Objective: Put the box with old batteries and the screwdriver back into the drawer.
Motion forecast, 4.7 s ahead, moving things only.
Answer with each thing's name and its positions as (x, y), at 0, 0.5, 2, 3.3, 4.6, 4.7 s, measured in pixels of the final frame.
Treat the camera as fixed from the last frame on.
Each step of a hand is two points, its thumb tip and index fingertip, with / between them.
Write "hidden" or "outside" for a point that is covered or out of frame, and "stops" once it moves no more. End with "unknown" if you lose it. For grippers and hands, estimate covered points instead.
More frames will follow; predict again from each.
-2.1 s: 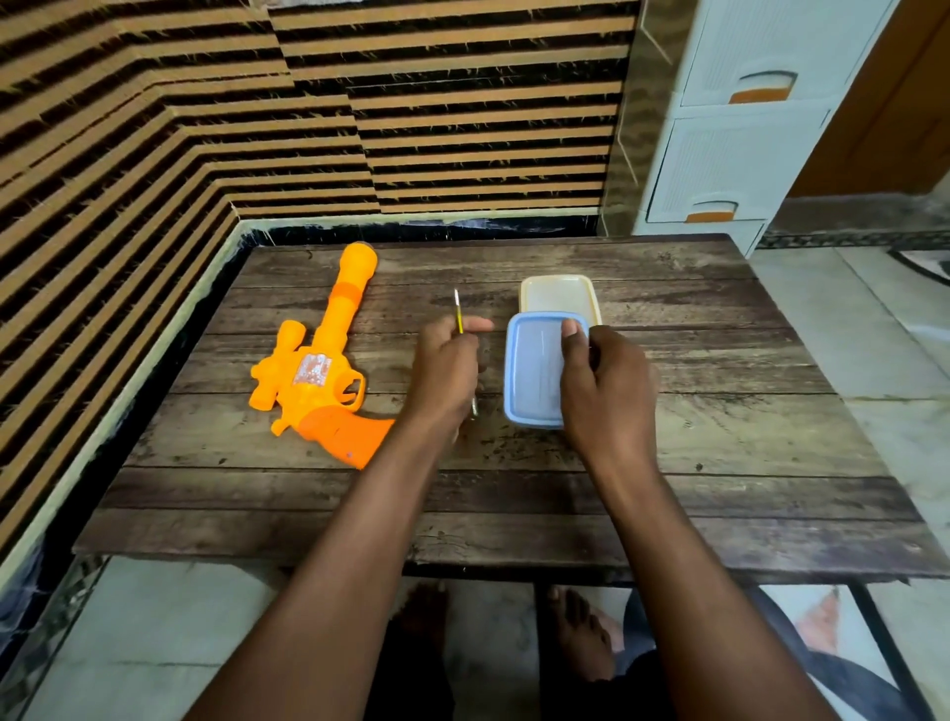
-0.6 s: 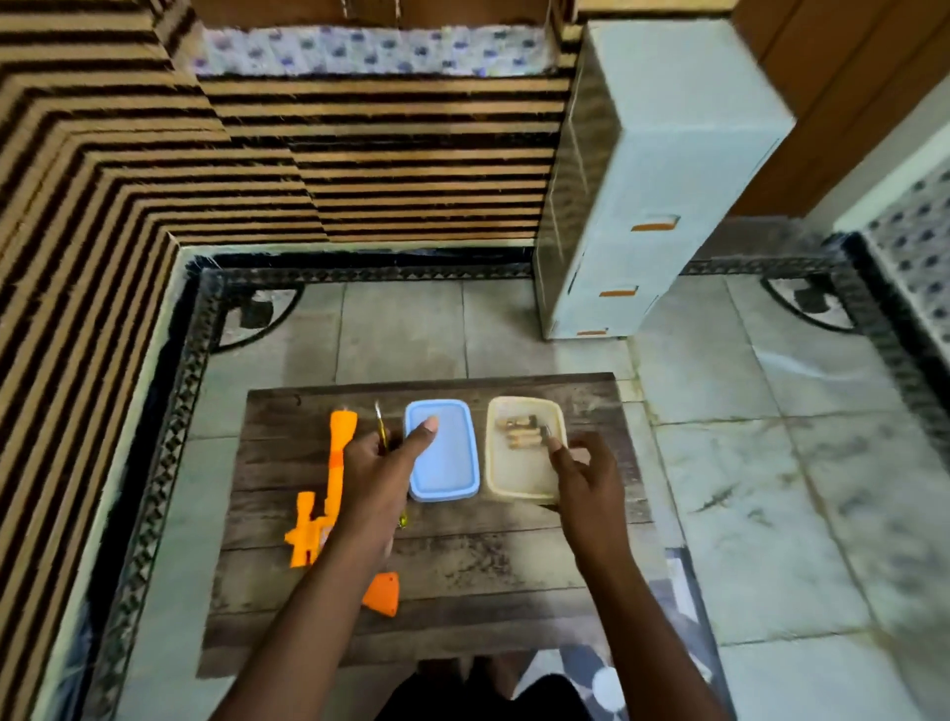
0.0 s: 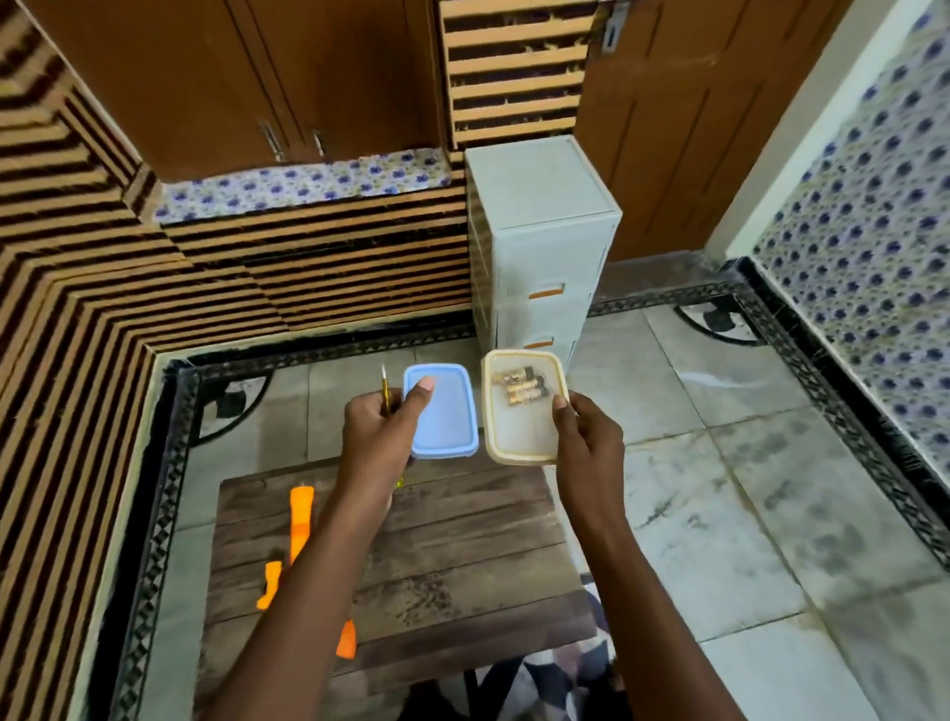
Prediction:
small blue plastic box: (441, 410) (761, 380) (551, 186) (536, 191) stops
cream box with batteries: (524, 406) (887, 360) (589, 177) (570, 180) stops
yellow screwdriver: (389, 416) (710, 390) (530, 183) (505, 192) (508, 203) (508, 203)
ribbed white drawer flap with orange handle: (551, 265) (551, 265) (551, 265) (551, 265) (561, 290) (564, 286)
left hand: (428, 382)/(404, 422) (754, 348)/(741, 384) (544, 171)/(539, 185) (508, 192)/(499, 194) (524, 224)/(513, 223) (524, 224)/(513, 224)
right hand: (567, 400)/(542, 400) (921, 352)/(887, 374) (604, 177)/(603, 188) (595, 188)/(599, 188) (591, 335)/(575, 315) (593, 328)/(581, 312)

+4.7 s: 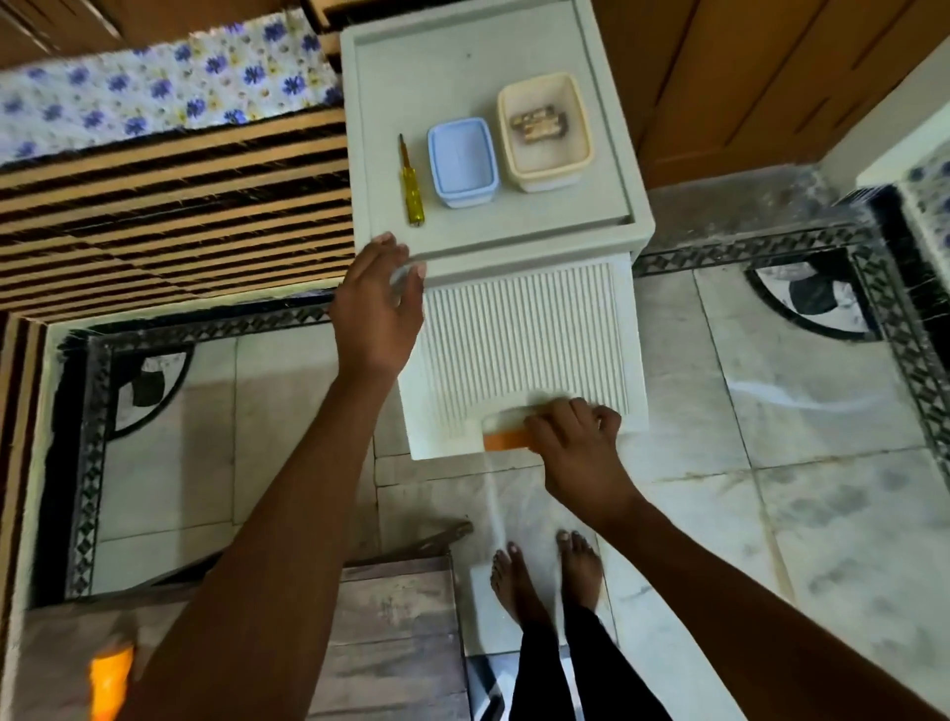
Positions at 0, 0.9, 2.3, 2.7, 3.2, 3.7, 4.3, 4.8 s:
small blue plastic box: (463, 161) (463, 161) (498, 365) (484, 306) (495, 288) (499, 306) stops
cream box with batteries: (545, 131) (545, 131) (565, 357) (544, 300) (554, 279) (550, 299) stops
yellow screwdriver: (410, 184) (410, 184) (410, 184) (410, 184) (410, 184) (410, 184) (410, 165) (474, 367)
ribbed white drawer flap with orange handle: (522, 354) (495, 279) (501, 285) stops
left hand: (417, 263)/(402, 251) (411, 227)/(413, 210) (474, 369)/(479, 386) (465, 322)/(468, 332) (486, 307)/(484, 310) (486, 333)/(486, 328) (410, 199)/(394, 183) (463, 396)/(465, 384)
right hand: (564, 455)/(541, 428) (540, 228)/(561, 205) (606, 366)/(591, 374) (567, 315)/(568, 322) (558, 302)/(586, 313) (577, 330)/(584, 331) (526, 266)/(533, 237) (530, 272)/(540, 230)

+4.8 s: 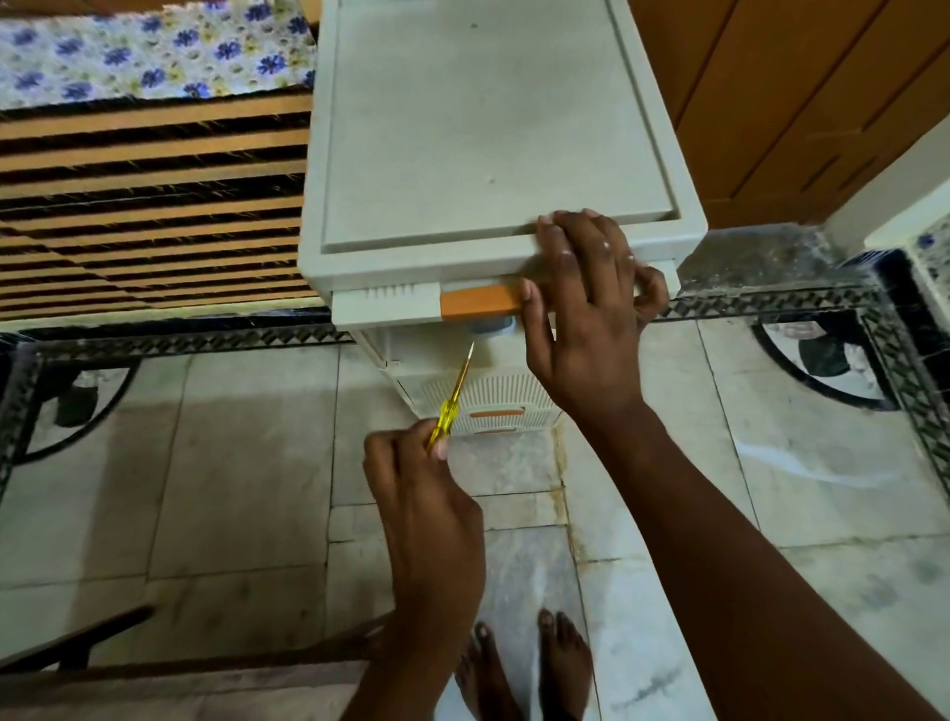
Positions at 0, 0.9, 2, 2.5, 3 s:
ribbed white drawer flap with orange handle: (488, 297) (499, 297) (519, 379) (504, 317) (501, 310)
left hand: (433, 440)/(437, 423) (447, 346)/(441, 343) (395, 312)/(367, 252) (432, 386)/(414, 406) (441, 341)/(419, 358)
right hand: (537, 276)/(553, 221) (568, 322)/(572, 275) (574, 524)/(576, 491) (525, 415)/(557, 375) (532, 348)/(592, 355)

